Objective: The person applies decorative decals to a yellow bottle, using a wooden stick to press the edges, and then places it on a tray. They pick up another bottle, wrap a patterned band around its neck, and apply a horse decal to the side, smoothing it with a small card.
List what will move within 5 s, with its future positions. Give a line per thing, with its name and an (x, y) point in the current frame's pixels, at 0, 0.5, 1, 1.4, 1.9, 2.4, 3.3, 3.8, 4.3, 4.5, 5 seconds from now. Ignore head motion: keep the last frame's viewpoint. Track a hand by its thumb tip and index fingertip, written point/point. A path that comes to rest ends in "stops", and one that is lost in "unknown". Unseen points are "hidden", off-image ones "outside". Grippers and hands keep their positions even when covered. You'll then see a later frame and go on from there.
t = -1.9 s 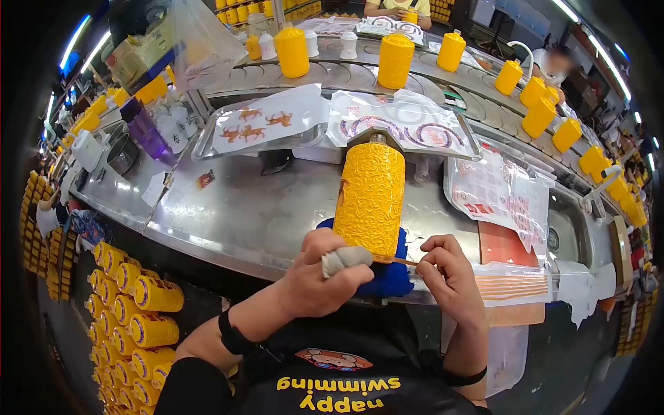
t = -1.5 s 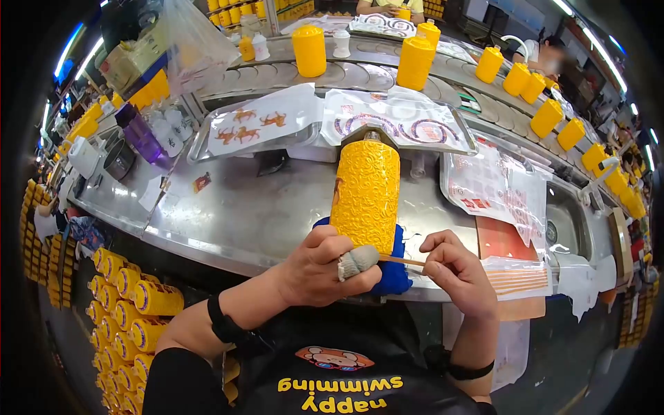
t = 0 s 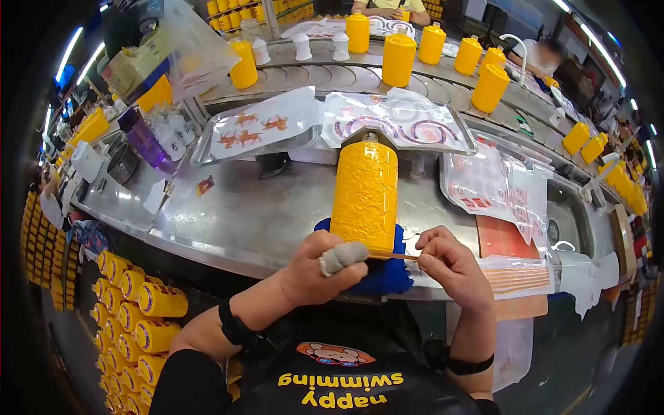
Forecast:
thin orange decal strip: (392, 255) (394, 257) (390, 256) (388, 255) (390, 256) (389, 256) (399, 257) (388, 256) (382, 255) (377, 254) (362, 253)
left hand: (354, 271)/(361, 274) (352, 272)/(362, 271) (351, 272)/(355, 273) (350, 272)/(355, 275) (354, 272)/(363, 274) (350, 272)/(361, 274) (366, 274)/(380, 278) (358, 275)/(373, 274) (351, 275)/(360, 277) (369, 278)/(385, 277) (356, 259)/(344, 215)
right hand: (420, 261)/(424, 266) (428, 266)/(432, 270) (419, 260)/(423, 266) (419, 260)/(423, 265) (413, 258)/(418, 264) (410, 259)/(414, 265) (404, 258)/(408, 264) (399, 260)/(406, 266) (394, 257)/(399, 259) (397, 257)/(402, 258) (377, 265)/(396, 218)

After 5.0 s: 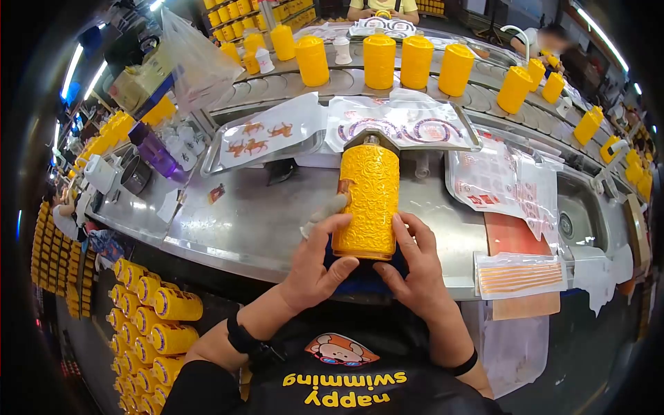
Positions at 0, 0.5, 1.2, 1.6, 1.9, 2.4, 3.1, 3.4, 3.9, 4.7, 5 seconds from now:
thin orange decal strip: (363, 254) (381, 256) (378, 255) (381, 256) (371, 254) (361, 255) stops
left hand: (357, 260)/(345, 218) (372, 252)/(353, 205) (364, 252)/(352, 225) (362, 273)/(373, 271) (337, 273)/(346, 269) (350, 259)/(355, 233) (355, 261)/(338, 208) (363, 258)/(344, 204) (367, 259)/(343, 201) (361, 256)/(336, 203) (359, 257)/(336, 204)
right hand: (380, 266)/(396, 218) (382, 262)/(395, 218) (383, 262)/(396, 216) (384, 263)/(396, 219) (408, 258)/(421, 225) (386, 274)/(379, 262) (393, 273)/(390, 260) (395, 272)/(394, 260) (393, 273)/(395, 264) (507, 211)/(496, 201) (505, 206)/(501, 203)

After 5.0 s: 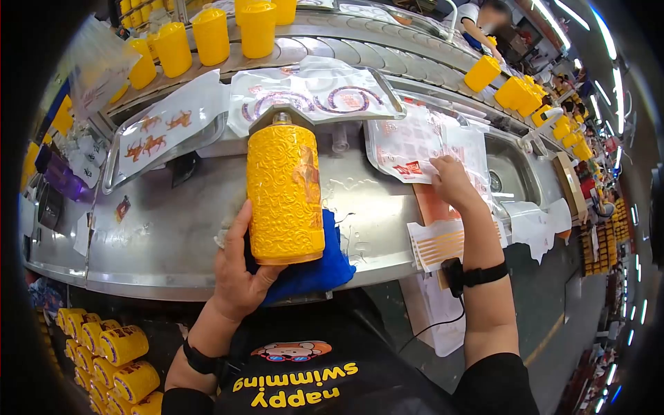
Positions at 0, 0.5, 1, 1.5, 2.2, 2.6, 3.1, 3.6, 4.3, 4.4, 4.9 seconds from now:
yellow embossed bottle: (285, 193) (265, 165) (265, 165) (265, 165) (288, 184) (284, 193) (281, 189) (281, 190) (288, 191) stops
red Chinese character decal: (409, 168) (407, 160) (371, 193) (362, 187) (406, 129) (410, 139) (381, 126) (368, 170) (379, 194) (377, 196) (389, 200)
left hand: (288, 263)/(249, 204) (270, 244)/(258, 187) (368, 195)/(358, 185) (348, 192)/(344, 182) (285, 189)/(275, 169) (253, 207)/(240, 166) (293, 265)/(248, 173) (296, 270)/(259, 168) (290, 204)/(315, 179) (284, 193)/(313, 179) (286, 203)/(313, 194)
right hand: (434, 173)/(429, 171) (425, 159)/(425, 154) (411, 159)/(413, 134) (397, 167)/(389, 161) (426, 100)/(426, 103) (413, 121)/(411, 118) (406, 109)/(416, 106) (391, 164)/(401, 157) (400, 191)/(410, 187) (400, 193)/(409, 190) (407, 198)/(417, 195)

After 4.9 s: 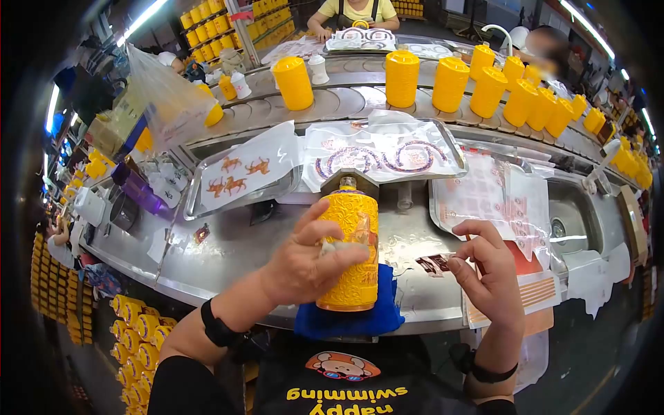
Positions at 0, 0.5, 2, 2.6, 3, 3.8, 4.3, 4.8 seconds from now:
red Chinese character decal: (435, 264) (439, 266) (428, 268) (422, 271) (415, 269) (410, 268) (395, 244) (372, 252)
left hand: (344, 260)/(365, 257) (333, 271)/(357, 263) (345, 280)/(351, 239) (340, 290)/(352, 256) (315, 255)/(315, 210) (334, 306)/(315, 254) (343, 305)/(312, 243) (347, 308)/(314, 241)
right hand: (449, 264)/(458, 261) (451, 269)/(459, 265) (443, 270)/(450, 266) (437, 270)/(446, 266) (432, 267)/(441, 263) (428, 266)/(439, 262) (420, 233)/(431, 229) (394, 234)/(409, 227)

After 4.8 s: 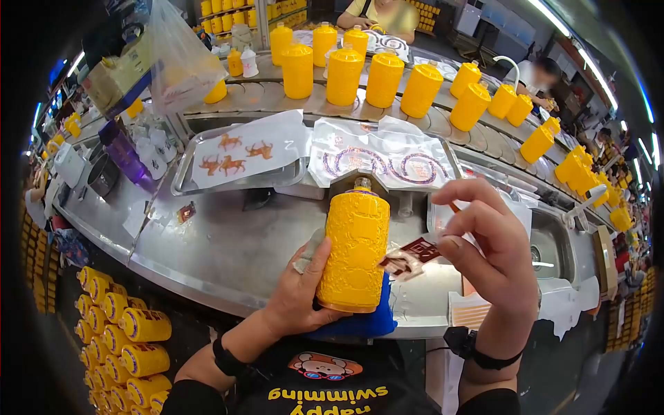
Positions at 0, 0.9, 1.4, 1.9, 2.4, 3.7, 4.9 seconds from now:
red Chinese character decal: (411, 258) (366, 240) (363, 240) (369, 239) (487, 185) (367, 242) (361, 239)
left hand: (352, 310)/(331, 239) (357, 252)/(326, 198) (357, 249)/(333, 199) (352, 248)/(330, 200) (347, 248)/(333, 202) (362, 256)/(333, 203) (357, 253)/(334, 202)
right hand: (436, 243)/(449, 238) (371, 211)/(384, 209) (366, 209)/(379, 207) (383, 212)/(393, 208) (488, 173)/(492, 178) (373, 213)/(384, 211) (387, 240)/(394, 209)

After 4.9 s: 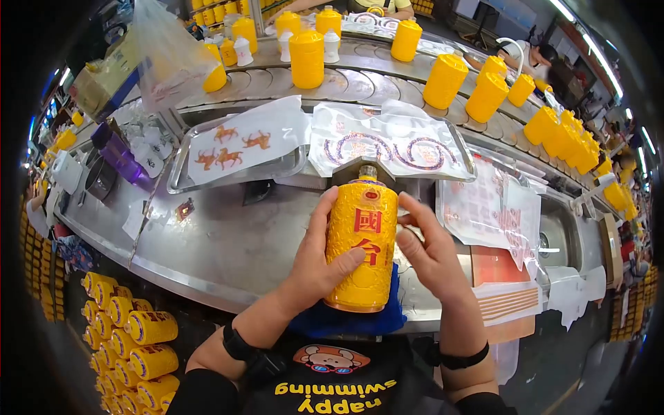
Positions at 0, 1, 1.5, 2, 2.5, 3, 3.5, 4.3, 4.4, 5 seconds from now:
red Chinese character decal: (367, 233) (367, 235) (366, 235) (366, 235) (366, 234) (367, 234) (366, 235) (365, 234) (365, 234) (362, 247)
left hand: (363, 250)/(337, 194) (365, 209)/(354, 180) (361, 196)/(357, 180) (359, 198)/(355, 177) (367, 238)/(338, 183) (366, 244)/(338, 186) (349, 240)/(334, 192) (361, 251)/(336, 192) (363, 252)/(336, 191) (373, 252)/(336, 192)
right hand: (395, 235)/(402, 199) (377, 256)/(380, 216) (377, 254)/(380, 215) (378, 248)/(381, 205) (379, 253)/(382, 211) (377, 256)/(380, 214) (393, 254)/(403, 214) (388, 251)/(393, 215) (388, 250)/(392, 216) (368, 238)/(382, 221)

